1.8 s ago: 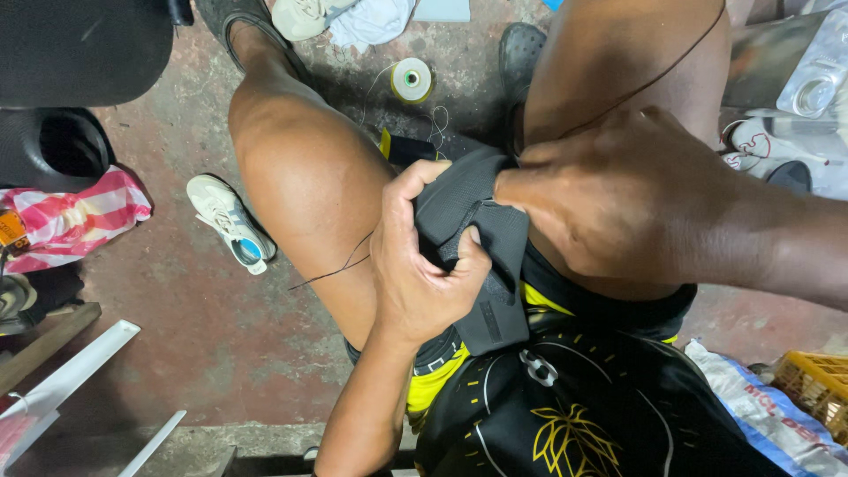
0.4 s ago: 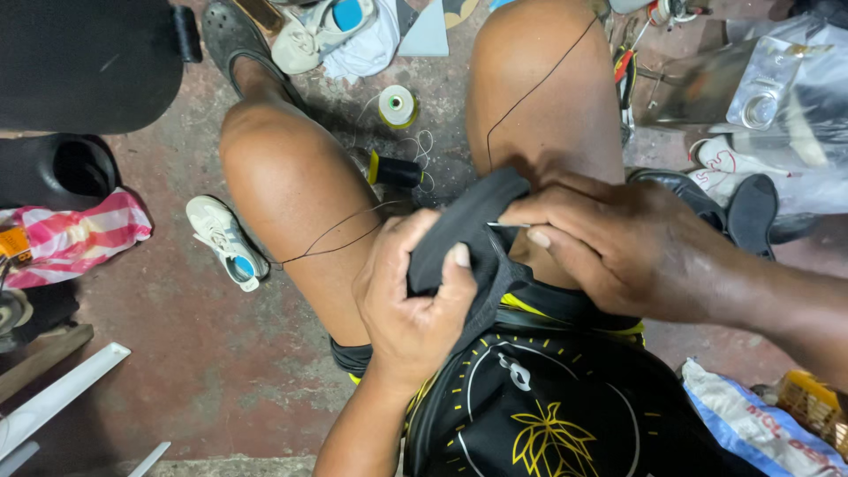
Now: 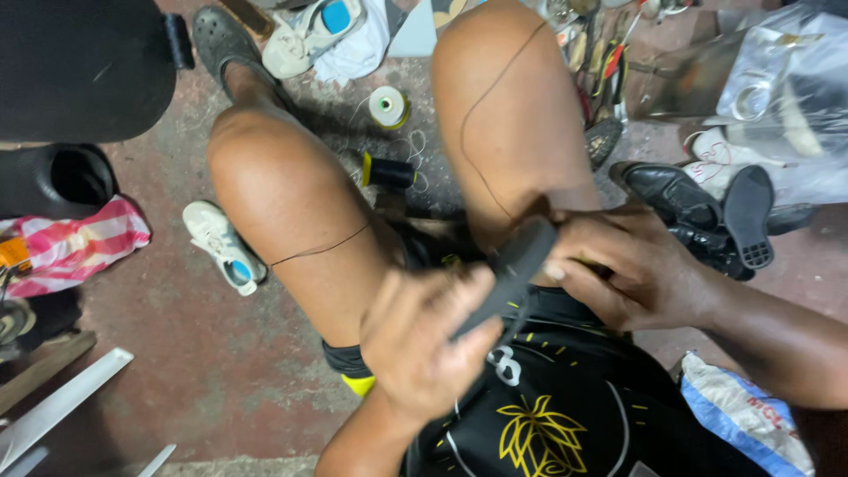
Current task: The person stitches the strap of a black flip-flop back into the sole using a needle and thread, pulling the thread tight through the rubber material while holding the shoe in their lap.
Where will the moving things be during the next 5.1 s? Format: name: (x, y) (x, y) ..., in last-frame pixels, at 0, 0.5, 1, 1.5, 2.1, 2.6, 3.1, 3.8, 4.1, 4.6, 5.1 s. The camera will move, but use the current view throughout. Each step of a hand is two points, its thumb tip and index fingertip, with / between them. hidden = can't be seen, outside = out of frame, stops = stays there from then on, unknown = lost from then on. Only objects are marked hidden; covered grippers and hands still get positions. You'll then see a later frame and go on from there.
black flip-flop: (510, 281) (515, 302) (503, 314) (493, 277) (504, 271) (534, 274) (520, 271) (535, 270) (518, 259) (508, 256) (516, 256)
wooden-handled stitching awl: hidden hidden hidden hidden hidden hidden (623, 214) (615, 203) (612, 199) hidden hidden
length of black thread: (464, 133) (464, 133) (464, 133) (464, 133) (464, 133) (473, 161) (469, 165) (472, 152) (473, 146) (484, 139) (482, 143)
left hand: (497, 308)/(478, 268) (566, 355)/(590, 362) (580, 361)/(610, 368) (565, 319)/(579, 311) (581, 311)/(592, 292) (518, 234)/(513, 216) (465, 240)/(462, 232) (522, 236)/(513, 220) (497, 221)/(488, 203) (449, 205)/(457, 212) (487, 249)/(481, 234)
right hand: (556, 266)/(548, 256) (590, 288)/(582, 273) (592, 302)/(559, 272) (580, 274)/(564, 246) (578, 267)/(567, 250) (582, 235)/(574, 224) (579, 229)/(569, 222) (591, 240)/(562, 219) (568, 225)/(554, 215) (569, 224)/(558, 211) (566, 229)/(563, 221)

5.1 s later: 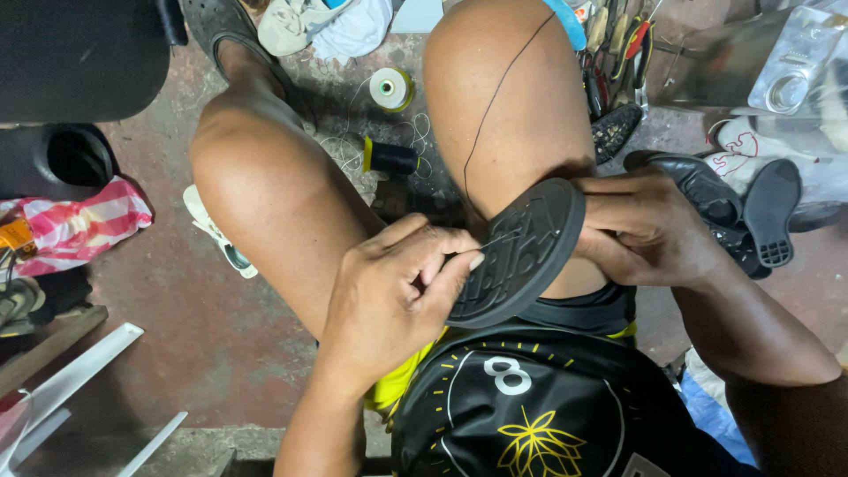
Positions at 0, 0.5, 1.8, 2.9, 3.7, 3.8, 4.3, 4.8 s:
black flip-flop: (506, 262) (507, 261) (502, 268) (518, 257) (515, 260) (514, 258) (496, 252) (490, 222)
length of black thread: (474, 143) (474, 148) (462, 156) (467, 152) (479, 139) (476, 142) (482, 136) (486, 125)
left hand: (473, 259)/(467, 244) (467, 224)/(477, 224) (399, 257)/(415, 268) (482, 243)/(481, 226) (489, 243)/(492, 230) (481, 240)/(489, 226) (478, 226)/(486, 220) (517, 228)/(477, 197)
right hand: (560, 236)/(557, 228) (563, 237)/(559, 232) (570, 242)/(569, 237) (575, 236)/(561, 206) (557, 229)/(550, 214) (556, 230)/(548, 212) (529, 220)/(542, 198) (556, 228)/(561, 202)

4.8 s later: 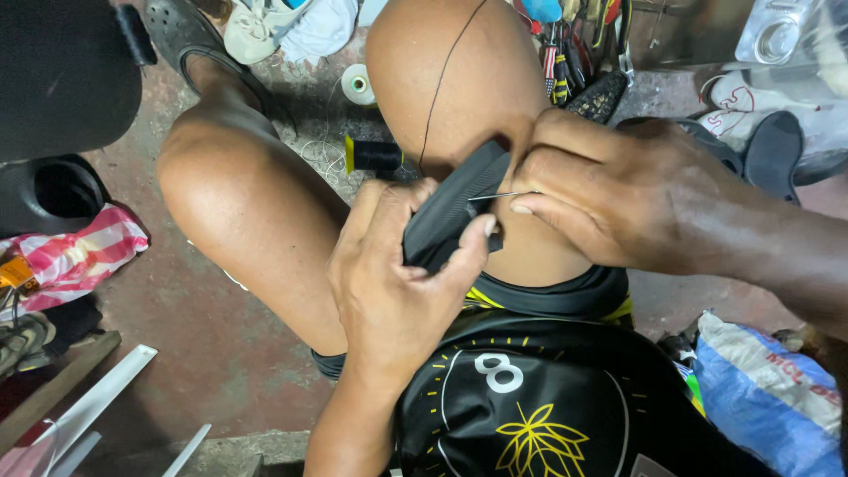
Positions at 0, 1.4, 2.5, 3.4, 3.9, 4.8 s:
black flip-flop: (450, 219) (438, 211) (470, 199) (452, 208) (452, 206) (462, 199)
wooden-handled stitching awl: (510, 193) (568, 177) (544, 161) (520, 184) (537, 165) (535, 159)
length of black thread: (429, 117) (442, 80) (455, 60) (457, 69) (497, 187) (497, 188)
left hand: (481, 221)/(432, 194) (453, 204)/(392, 146) (427, 209)/(430, 172) (412, 196)/(413, 172) (469, 213)/(454, 173) (481, 207)/(469, 169)
right hand: (526, 214)/(528, 186) (599, 197)/(579, 189) (578, 192)/(556, 168) (499, 196)/(508, 180) (522, 199)/(521, 200) (517, 191)/(524, 193)

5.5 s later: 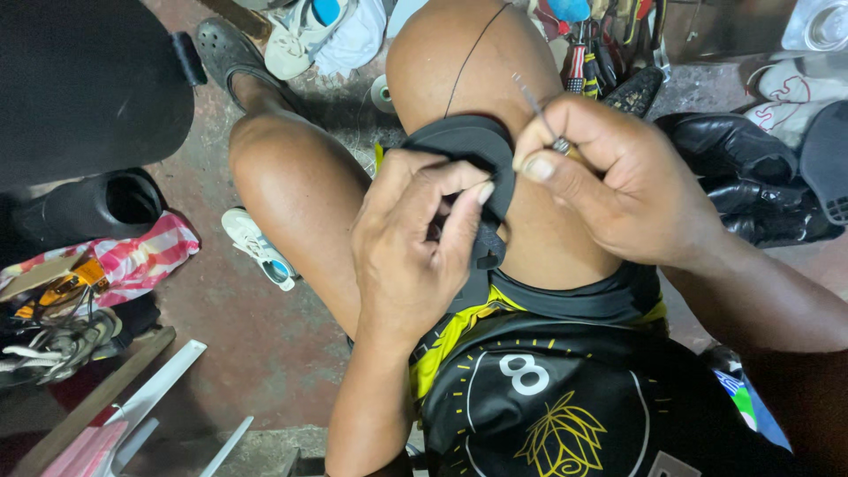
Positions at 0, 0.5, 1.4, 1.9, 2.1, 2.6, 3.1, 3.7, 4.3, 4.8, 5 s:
black flip-flop: (477, 225) (478, 229) (483, 237) (472, 219) (475, 222) (432, 234) (408, 242) (460, 282) (467, 234) (471, 227) (482, 221)
wooden-handled stitching awl: (556, 139) (553, 156) (544, 162) (517, 172) (547, 150) (485, 159) (441, 183) (608, 220) (546, 122) (568, 136) (576, 141)
length of black thread: (504, 175) (495, 181) (499, 183) (498, 193) (467, 185) (396, 240) (364, 252) (518, 226) (494, 187) (529, 157) (546, 149)
left hand: (485, 183)/(477, 170) (481, 192)/(472, 176) (493, 190)/(484, 173) (481, 196)/(475, 184) (457, 183)/(448, 190) (369, 250)/(366, 236) (310, 265)/(294, 221) (451, 249)/(457, 178) (496, 248)/(420, 125) (502, 228)/(418, 107) (502, 224)/(418, 108)
right hand: (531, 172)/(528, 161) (506, 180)/(512, 172) (510, 177)/(518, 164) (515, 192)/(526, 178) (506, 179)/(514, 154) (461, 203)/(442, 157) (456, 214)/(453, 206) (559, 243)/(563, 245) (591, 124)/(587, 108) unknown

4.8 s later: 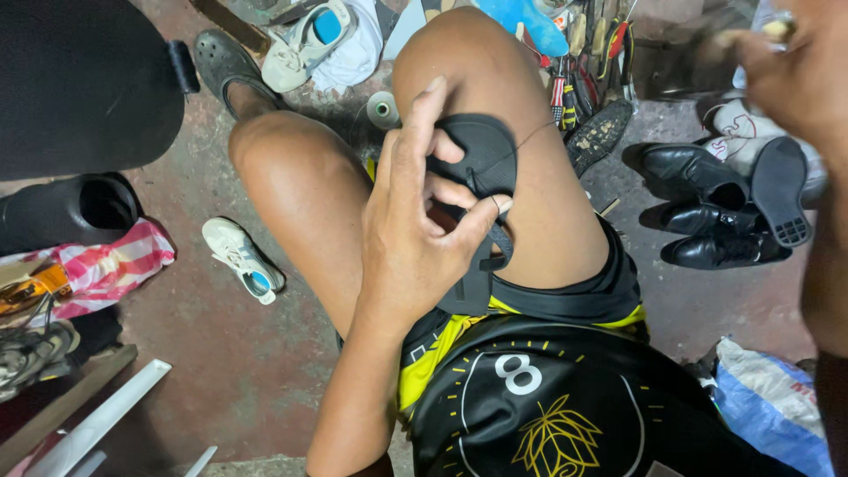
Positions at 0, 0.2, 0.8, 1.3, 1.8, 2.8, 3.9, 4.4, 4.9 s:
black flip-flop: (477, 199) (487, 194) (465, 210) (479, 219) (495, 215) (502, 177) (470, 234) (535, 282) (491, 264)
wooden-handled stitching awl: (564, 124) (571, 130) (592, 146) (580, 186) (528, 164) (579, 194) (535, 194) hidden hidden
length of black thread: (533, 133) (546, 130) (545, 155) (526, 175) (508, 190) (541, 128) (527, 166) (535, 167) (518, 155)
left hand: (503, 205)/(437, 77) (503, 202)/(436, 80) (448, 158)/(424, 116) (489, 181)/(466, 101) (515, 203)/(482, 75) (532, 199)/(474, 56) (433, 213)/(437, 191) (423, 249)/(422, 211) (452, 255)/(404, 289)

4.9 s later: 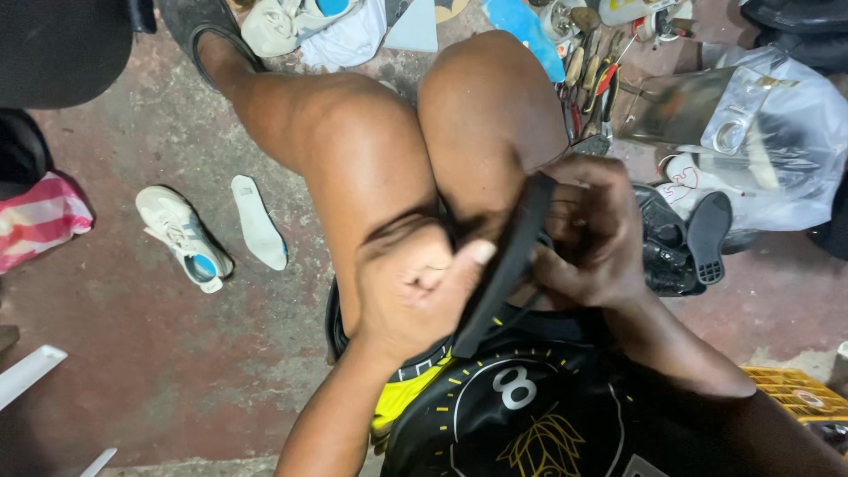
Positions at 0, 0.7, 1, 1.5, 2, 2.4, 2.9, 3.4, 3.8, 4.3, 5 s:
black flip-flop: (506, 265) (482, 249) (493, 242) (484, 232) (480, 227) (488, 233) (506, 243) (513, 244) (509, 244) (488, 239) (485, 241)
wooden-handled stitching awl: hidden (535, 211) (564, 213) (534, 174) (532, 170) (562, 162) (606, 150) (588, 157) (596, 155) (601, 153) (595, 167)
length of black thread: (546, 159) (567, 133) (542, 165) (564, 129) (562, 124) (535, 193) (578, 122) (571, 120) (569, 126) (572, 124) (537, 200)
left hand: (472, 253)/(419, 286) (443, 228)/(443, 206) (459, 208)/(442, 225) (449, 210)/(417, 245) (361, 197)/(385, 215) (459, 215)/(454, 217) (475, 243)/(425, 247) (488, 251)/(413, 249) (479, 249)/(409, 251) (443, 218)/(403, 242) (437, 212)/(408, 237)
right hand: (530, 243)/(560, 174) (498, 235)/(503, 142) (542, 271)/(545, 137) (495, 242)/(513, 140) (494, 228)/(508, 142) (541, 204)/(548, 194) (609, 169)/(590, 196) (579, 172)/(570, 201) (575, 164)/(579, 195) (594, 159)/(584, 191) (586, 154)/(584, 184)

